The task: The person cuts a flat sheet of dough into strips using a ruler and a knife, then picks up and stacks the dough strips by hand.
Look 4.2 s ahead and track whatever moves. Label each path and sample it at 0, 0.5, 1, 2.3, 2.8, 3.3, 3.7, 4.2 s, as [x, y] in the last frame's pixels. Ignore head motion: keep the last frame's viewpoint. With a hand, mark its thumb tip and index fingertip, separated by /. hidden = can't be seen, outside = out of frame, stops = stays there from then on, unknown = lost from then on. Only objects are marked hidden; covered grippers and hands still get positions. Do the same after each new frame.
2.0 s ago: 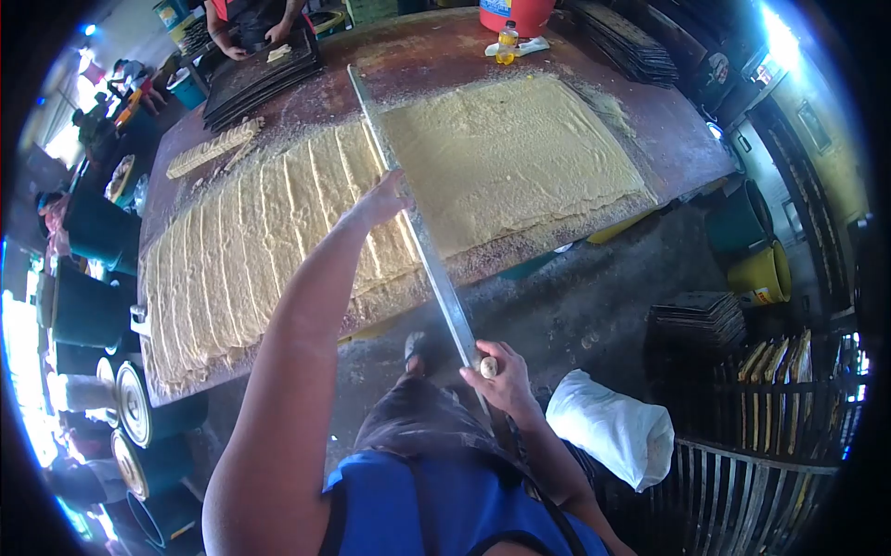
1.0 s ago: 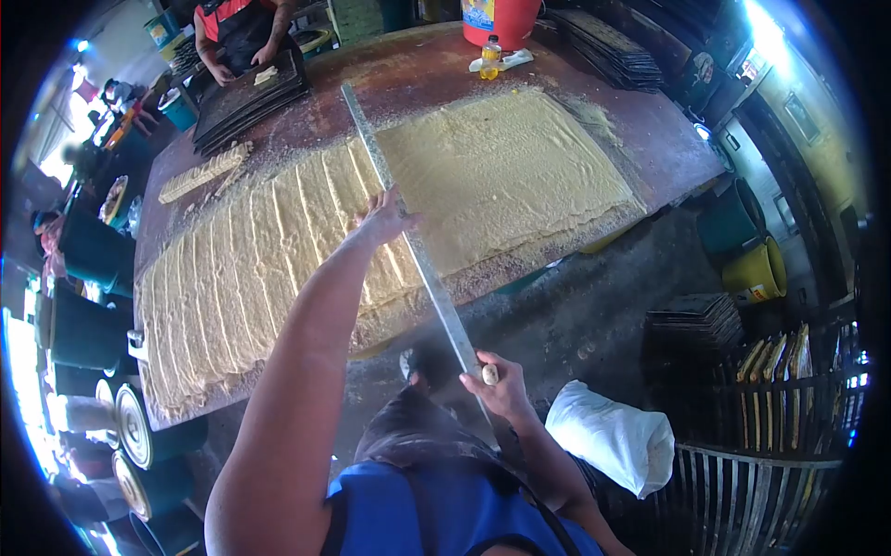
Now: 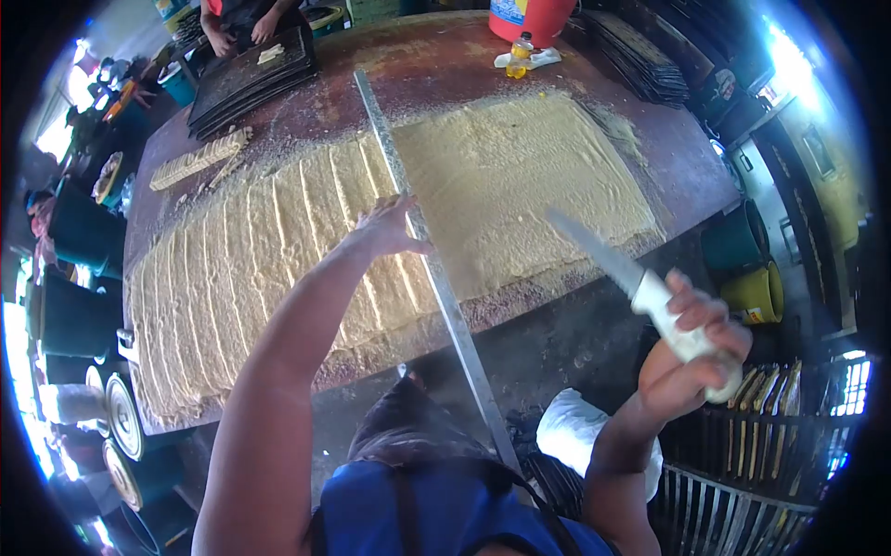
long metal ruler: [433, 267] [415, 226] [418, 230] [418, 227] [414, 222] [435, 271] [435, 274] [446, 289]
white-handled knife: [643, 286] [409, 138] [422, 198] [413, 160] [416, 187] [504, 394] [569, 459] [524, 437]
left hand: [431, 255]/[412, 195] [426, 251]/[411, 192] [427, 251]/[409, 196] [430, 251]/[407, 190] [425, 251]/[406, 188] [431, 254]/[412, 194] [441, 240]/[427, 192] [444, 241]/[414, 198]
right hand: [719, 384]/[711, 328] [418, 159]/[436, 167] [421, 232]/[438, 241] [414, 196]/[432, 203] [411, 220]/[427, 230] [501, 444]/[517, 454] [545, 454]/[557, 458] [498, 453]/[508, 416]

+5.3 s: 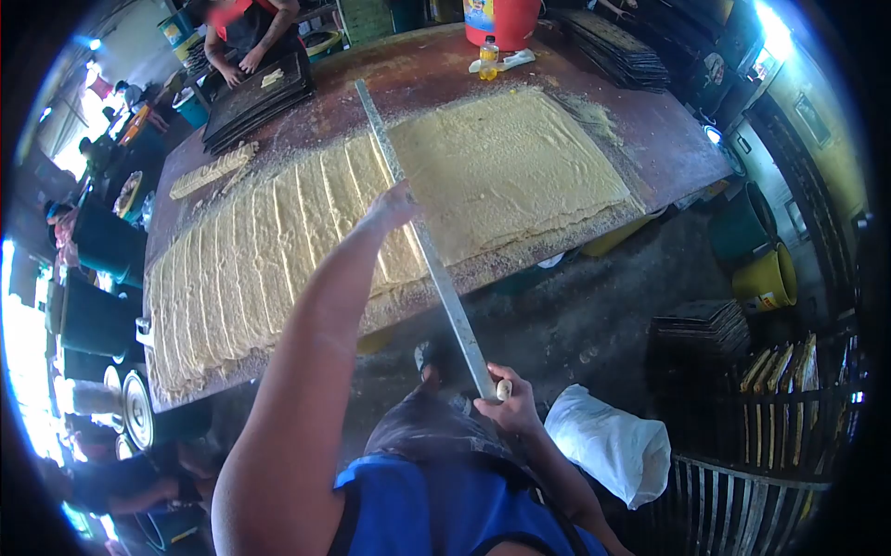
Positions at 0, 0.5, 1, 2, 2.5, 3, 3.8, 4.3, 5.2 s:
long metal ruler: [426, 250] [424, 242] [433, 240] [439, 241] [431, 224] [418, 193] [437, 233] [430, 222] [423, 201]
white-handled knife: [504, 391] [502, 392] [514, 380] [521, 365] [517, 145] [403, 123] [497, 320] [498, 224] [435, 202]
right hand: [477, 404]/[487, 367] [474, 396]/[486, 367] [489, 382]/[500, 356] [496, 366]/[508, 339] [542, 212]/[562, 181] [402, 140]/[416, 143] [495, 368]/[513, 378] [505, 267]/[528, 277] [432, 235]/[446, 238]

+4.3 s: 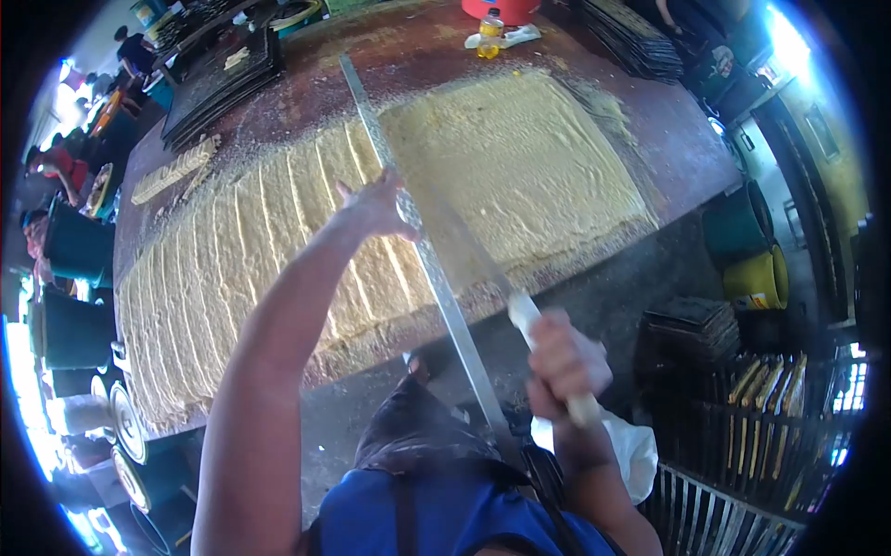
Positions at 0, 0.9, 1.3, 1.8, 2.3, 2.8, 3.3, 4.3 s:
long metal ruler: [420, 246] [411, 220] [428, 263] [440, 289] [454, 265] [460, 268] stops
white-handled knife: [521, 306] [429, 235] [504, 403] [523, 445] [533, 425] [537, 423] [538, 421] [543, 417]
left hand: [415, 242]/[397, 180] [417, 242]/[395, 177] [414, 239]/[397, 184] [433, 222]/[400, 183] [450, 206]/[416, 166] [454, 211]/[419, 170] [444, 213]/[420, 165] [446, 212]/[420, 167]
right hand: [526, 371]/[553, 382] [426, 280]/[444, 288] [497, 452]/[516, 462] [507, 452]/[516, 431] [506, 435]/[521, 395] [510, 434]/[522, 394] [510, 432]/[522, 392] [517, 421]/[527, 391]

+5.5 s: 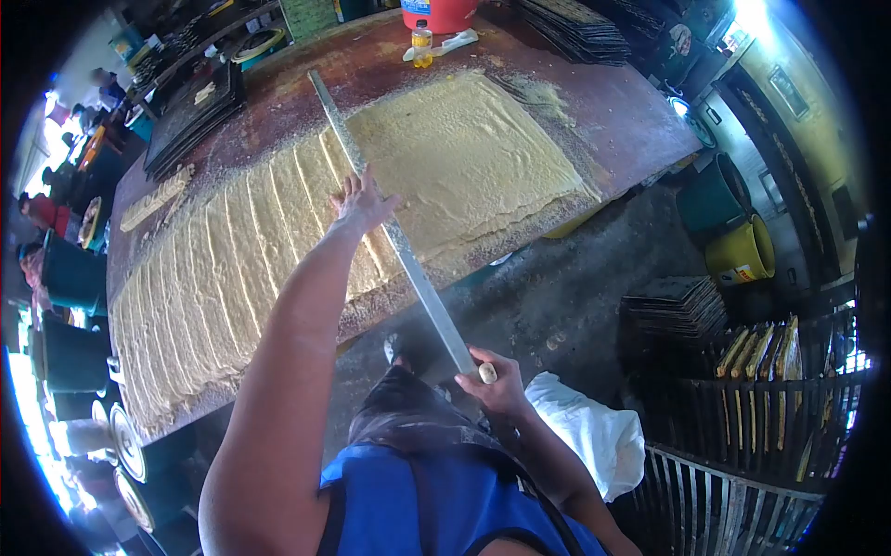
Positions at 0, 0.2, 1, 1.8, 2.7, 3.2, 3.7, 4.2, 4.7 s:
long metal ruler: [400, 245] [399, 244] [374, 196] [378, 202] [378, 203] [366, 187] [384, 217] [396, 239] [397, 248]
white-handled knife: [487, 374] [488, 375] [366, 112] [389, 207] [388, 158] [349, 131] [435, 289] [557, 425] [497, 395]
left hand: [398, 199]/[365, 164] [398, 200]/[364, 166] [384, 215]/[363, 165] [384, 218]/[363, 168] [382, 220]/[360, 165] [383, 217]/[364, 167] [384, 220]/[363, 165] [400, 215]/[379, 172] [398, 208]/[367, 172]
right hand: [460, 379]/[467, 347] [459, 379]/[467, 347] [366, 141]/[387, 140] [390, 248]/[405, 250] [393, 195]/[415, 200] [348, 156]/[361, 158] [434, 339]/[451, 345] [531, 422]/[545, 427] [467, 410]/[476, 367]

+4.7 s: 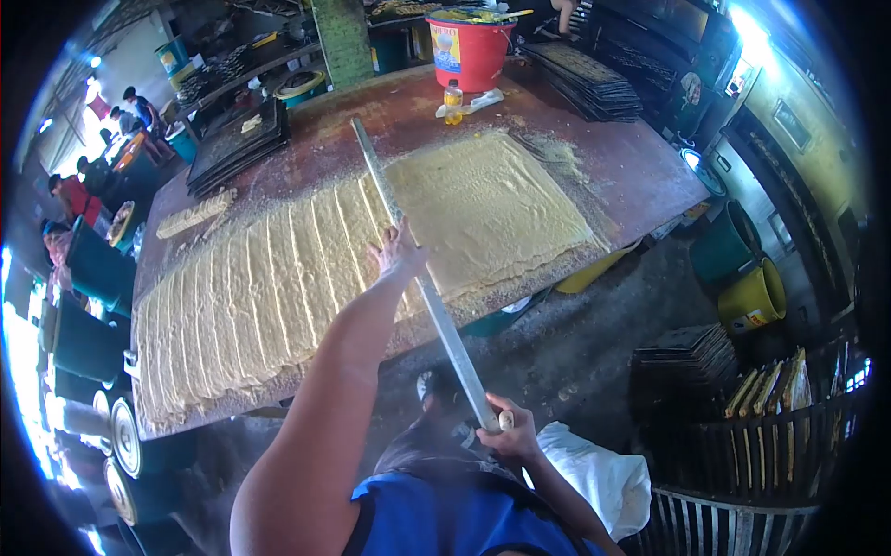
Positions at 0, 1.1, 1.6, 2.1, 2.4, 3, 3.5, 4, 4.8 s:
long metal ruler: [425, 285] [443, 271] [452, 265] [455, 261] [456, 260] [450, 260] [434, 221] [433, 219] [451, 260]
white-handled knife: [505, 421] [518, 402] [531, 388] [531, 385] [530, 383] [651, 215] [429, 148] [433, 187] [563, 346]
left hand: [427, 251]/[401, 217] [430, 238]/[417, 213] [447, 236]/[430, 206] [453, 231]/[429, 205] [454, 229]/[430, 205] [446, 240]/[427, 201] stops
right hand: [477, 433]/[488, 395] [494, 407]/[506, 377] [508, 391]/[515, 366] [504, 388]/[514, 362] [504, 386]/[515, 360] [704, 276]/[700, 240] [429, 162]/[444, 167] [433, 211]/[447, 215] [580, 381]/[604, 389]

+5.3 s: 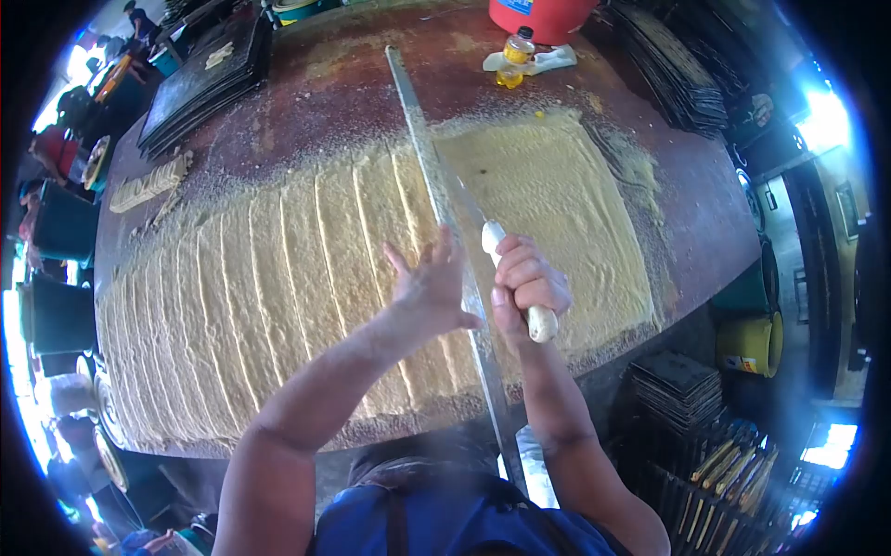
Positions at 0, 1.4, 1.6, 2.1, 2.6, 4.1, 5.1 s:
long metal ruler: [466, 275] [493, 383] [492, 380] [510, 357] [516, 356] [536, 360] [510, 269]
white-handled knife: [493, 236] [549, 514] [536, 503] [556, 490] [557, 486] [571, 480] [591, 213]
left hand: [476, 325]/[455, 238] [492, 307]/[462, 249] [490, 305]/[461, 248] [509, 290]/[484, 236] [518, 291]/[490, 233] unknown
right hand: [495, 281]/[518, 299] [537, 513]/[548, 509] [511, 515]/[525, 486] [528, 499]/[544, 472] [532, 497]/[547, 469] [544, 484]/[560, 459] [580, 257]/[605, 272]

